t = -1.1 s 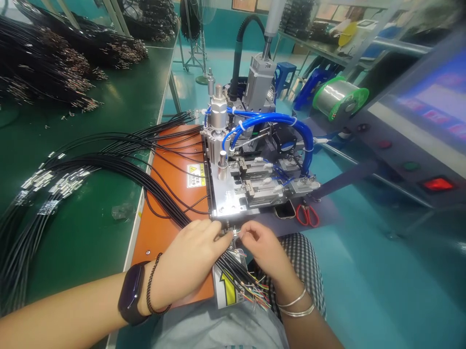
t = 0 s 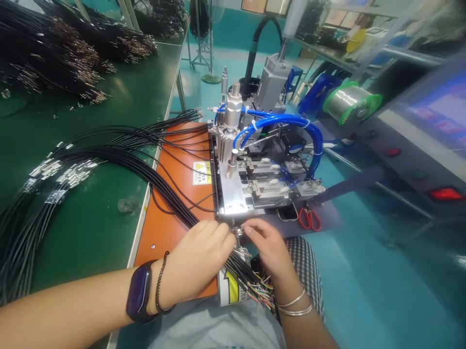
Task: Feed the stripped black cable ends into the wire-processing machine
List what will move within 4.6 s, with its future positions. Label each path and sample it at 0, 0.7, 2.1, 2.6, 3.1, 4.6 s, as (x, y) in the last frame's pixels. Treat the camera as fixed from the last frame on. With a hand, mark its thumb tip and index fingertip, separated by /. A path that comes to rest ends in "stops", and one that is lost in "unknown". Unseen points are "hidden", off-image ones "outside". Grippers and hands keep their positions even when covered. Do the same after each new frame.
bundle of black cables: (154, 178) (148, 177) (145, 173) (146, 173) (151, 174) (146, 174)
left hand: (218, 247)/(226, 247) (215, 254)/(220, 249) (215, 240)/(223, 247) (215, 237)/(221, 247) (214, 243)/(229, 242) (219, 251)/(239, 234)
right hand: (245, 227)/(242, 228) (246, 232)/(242, 234) (249, 239)/(245, 235) (244, 236)/(239, 238) (245, 231)/(237, 235) (242, 228)/(240, 229)

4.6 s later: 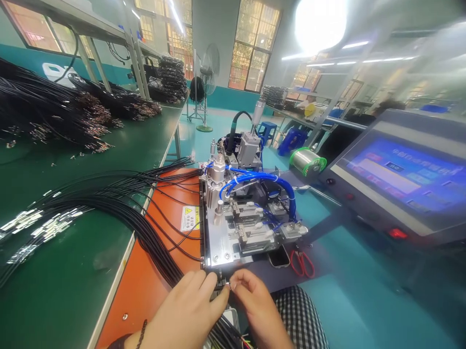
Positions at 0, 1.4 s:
left hand: (207, 317)/(229, 290) (202, 325)/(205, 312)

